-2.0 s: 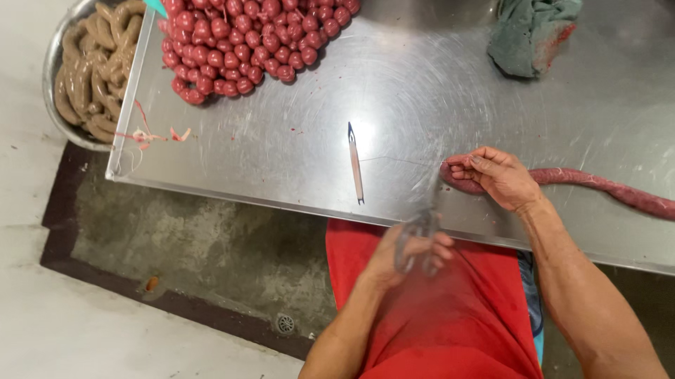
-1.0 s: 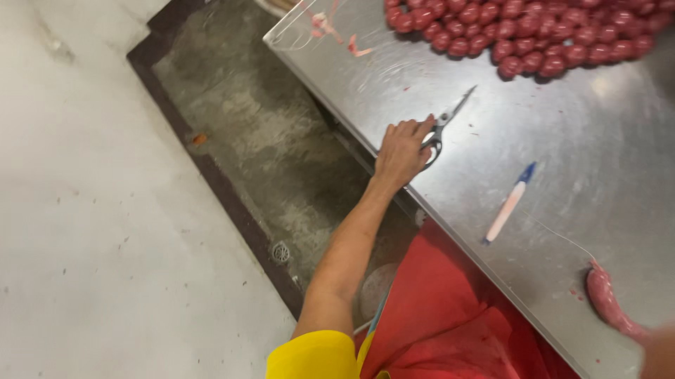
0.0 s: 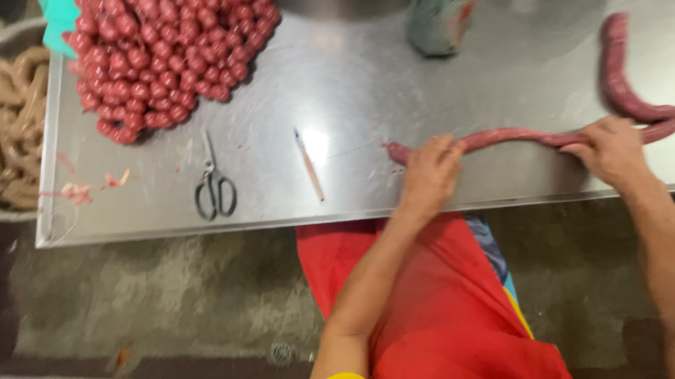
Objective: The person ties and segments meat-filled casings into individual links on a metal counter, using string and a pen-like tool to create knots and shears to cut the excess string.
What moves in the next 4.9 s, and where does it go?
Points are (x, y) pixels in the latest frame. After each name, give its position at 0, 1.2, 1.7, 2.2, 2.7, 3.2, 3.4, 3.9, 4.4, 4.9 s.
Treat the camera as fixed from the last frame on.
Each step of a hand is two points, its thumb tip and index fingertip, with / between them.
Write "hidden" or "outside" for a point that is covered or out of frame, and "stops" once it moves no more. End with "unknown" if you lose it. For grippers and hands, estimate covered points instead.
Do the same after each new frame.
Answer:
blue netting needle wound with string: (309, 165) (309, 165) (306, 158) (342, 137) (347, 208) (363, 234) (413, 236) (256, 295) (376, 134) (378, 173)
long red sausage: (559, 139) (540, 171) (519, 163) (516, 180) (509, 167) (507, 171) (515, 173) (521, 174) (526, 179) (523, 167)
left hand: (442, 163)/(444, 149) (491, 153)/(473, 134) (319, 163)/(287, 148) (336, 150)/(331, 137) (363, 205)/(365, 199) (377, 233)/(380, 233) (431, 239)/(429, 239) (338, 260)/(337, 250) (378, 146)/(375, 143) (371, 183)/(373, 166)
right hand: (566, 143)/(586, 137) (552, 176)/(558, 167) (524, 151)/(528, 138) (378, 135)/(381, 143) (377, 152)/(383, 142) (393, 178)/(401, 165) (396, 170)/(405, 164) (400, 162)/(406, 156) (421, 188)/(419, 170) (426, 179)/(418, 160)

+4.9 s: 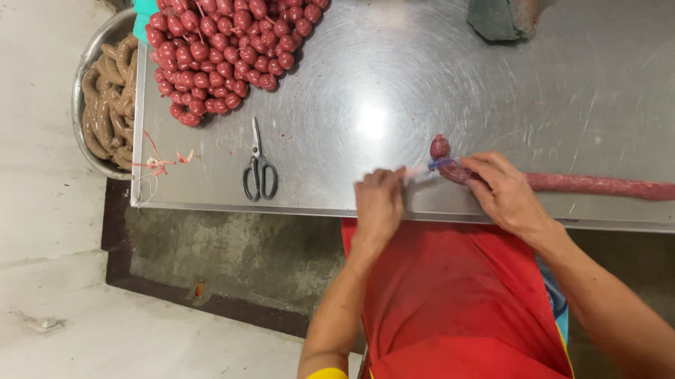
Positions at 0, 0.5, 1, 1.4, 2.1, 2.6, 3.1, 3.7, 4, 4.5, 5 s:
blue netting needle wound with string: (419, 171) (412, 169) (431, 215) (401, 183) (393, 179) (448, 218) (369, 213) (410, 211) (472, 141) (382, 194) (415, 227)
long red sausage: (591, 185) (582, 185) (578, 190) (597, 194) (551, 201) (544, 200) (543, 205) (549, 205) (535, 204) (531, 198) (534, 192)
left hand: (407, 182)/(411, 164) (425, 173)/(426, 171) (426, 230)/(440, 227) (398, 196)/(403, 192) (393, 187)/(394, 175) (442, 216)/(445, 201) (377, 224)/(377, 200) (394, 222)/(389, 209) (474, 154)/(459, 144) (374, 198)/(376, 177) (428, 229)/(431, 216)
right hand: (467, 185)/(461, 163) (451, 187)/(462, 169) (449, 182)/(456, 177) (480, 178)/(486, 163) (446, 209)/(440, 187) (440, 198)/(441, 186) (427, 187)/(432, 181) (454, 188)/(460, 174) (434, 199)/(432, 177) (449, 199)/(441, 181) (433, 189)/(445, 182)

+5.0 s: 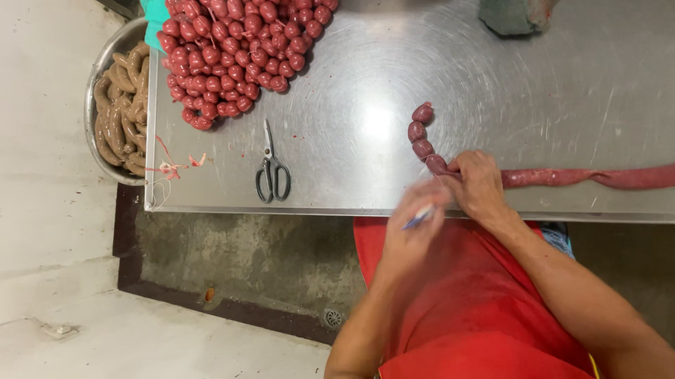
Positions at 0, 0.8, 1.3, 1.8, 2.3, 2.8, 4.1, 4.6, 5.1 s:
blue netting needle wound with string: (424, 215) (346, 198) (484, 124) (381, 189) (633, 171) (443, 163) (433, 203) (516, 117) (456, 167)
long red sausage: (543, 177) (559, 187) (543, 184) (531, 184) (502, 189) (521, 173) (545, 180) (526, 181) (517, 173)
left hand: (438, 215)/(441, 203) (345, 218)/(343, 197) (482, 137)/(467, 123) (379, 189)/(379, 175) (604, 182)/(606, 156) (428, 186)/(427, 155) (422, 218)/(421, 195) (503, 143)/(498, 136) (431, 192)/(433, 162)
right hand: (440, 178)/(452, 171) (464, 170)/(467, 161) (446, 192)/(444, 165) (453, 200)/(446, 180) (438, 225)/(434, 195) (447, 197)/(440, 183) (468, 180)/(471, 163) (448, 201)/(440, 179) (458, 197)/(449, 186)

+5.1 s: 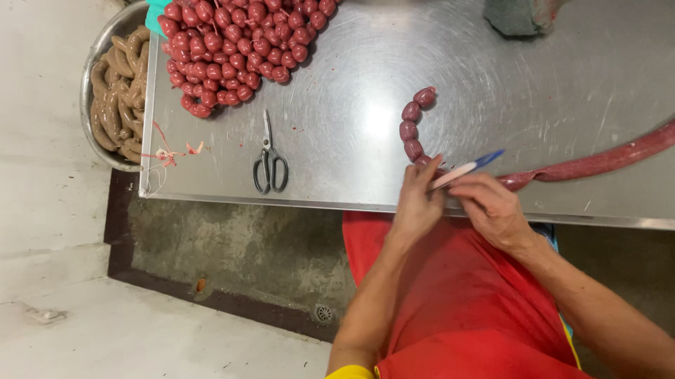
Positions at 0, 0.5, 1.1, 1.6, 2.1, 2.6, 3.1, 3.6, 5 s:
blue netting needle wound with string: (461, 171) (501, 235) (414, 233) (274, 208) (400, 172) (324, 145) (305, 185) (414, 167) (351, 198)
long red sausage: (522, 179) (511, 181) (515, 176) (533, 176) (515, 182) (506, 173) (504, 177) (506, 191) (515, 169)
left hand: (434, 193)/(438, 164) (496, 234)/(506, 217) (432, 243)/(429, 234) (293, 217)/(302, 206) (405, 183)/(403, 169) (331, 154)/(338, 159) (400, 202)/(409, 204) (408, 168)/(407, 156) (439, 176)/(442, 170)
right hand: (462, 200)/(454, 188) (435, 185)/(450, 179) (441, 180)/(446, 180) (450, 167)/(456, 179) (441, 177)/(440, 168) (439, 170)/(441, 175) (444, 162)/(440, 162) (448, 174)/(441, 162) (440, 156)/(448, 158)

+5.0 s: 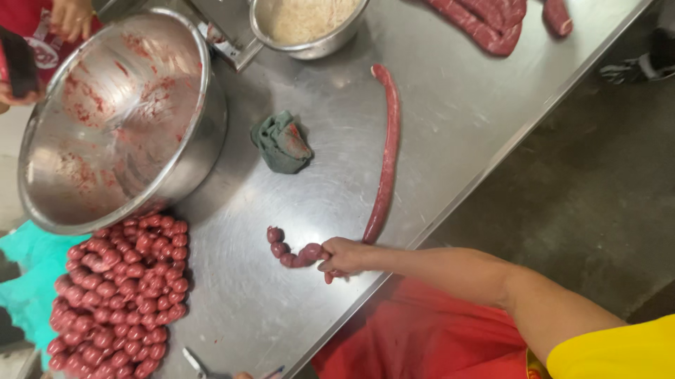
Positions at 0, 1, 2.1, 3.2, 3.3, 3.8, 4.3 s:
blue netting needle wound with string: (271, 374) (362, 297) (307, 289) (266, 291) (267, 292) (268, 298) (269, 304)
long red sausage: (370, 237) (381, 237) (339, 250) (341, 254) (342, 248) (329, 258) (354, 251)
left hand: (319, 293)/(322, 285) (370, 298)/(369, 291) (309, 286)/(309, 287) (271, 291)/(258, 281) (270, 291)/(256, 282) (259, 290)/(263, 277) (279, 300)/(263, 288)
right hand: (321, 272)/(327, 268) (325, 283)/(331, 287) (363, 180)/(367, 179) (281, 270)/(284, 274) (284, 254)/(283, 262) (250, 306)/(254, 306) (294, 282)/(302, 282)

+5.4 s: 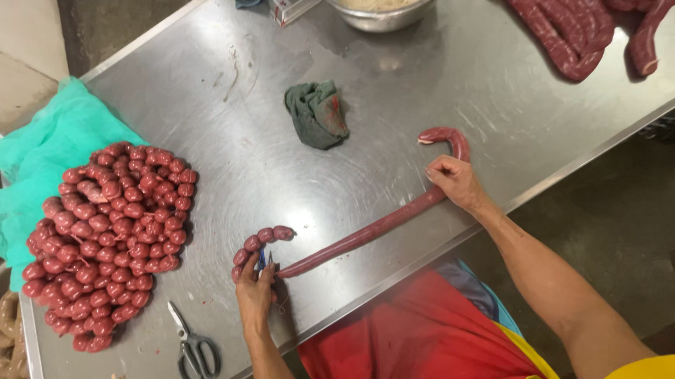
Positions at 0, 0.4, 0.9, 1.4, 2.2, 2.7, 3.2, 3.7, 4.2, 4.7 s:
blue netting needle wound with string: (264, 270) (260, 277) (240, 316) (247, 318) (227, 315) (291, 353) (308, 219) (279, 303) (278, 299) outside
long red sausage: (348, 243) (342, 244) (343, 238) (344, 239) (325, 257) (363, 245) (360, 242) (353, 247) (359, 238) (358, 240)
left hand: (271, 266)/(259, 254) (267, 270)/(255, 260) (222, 299)/(216, 294) (229, 298)/(224, 294) (244, 301)/(235, 279) (291, 362)/(289, 357) (315, 230)/(305, 228) (272, 308)/(264, 295) (286, 298)/(279, 286) outside
right hand: (431, 171)/(433, 175) (446, 127)/(444, 142) (417, 141)/(441, 123) (427, 136)/(434, 133) (272, 276)/(273, 276) (312, 274)/(311, 262) (316, 286)/(295, 273) (306, 282)/(293, 275) (312, 279)/(310, 265) (307, 278)/(306, 273)

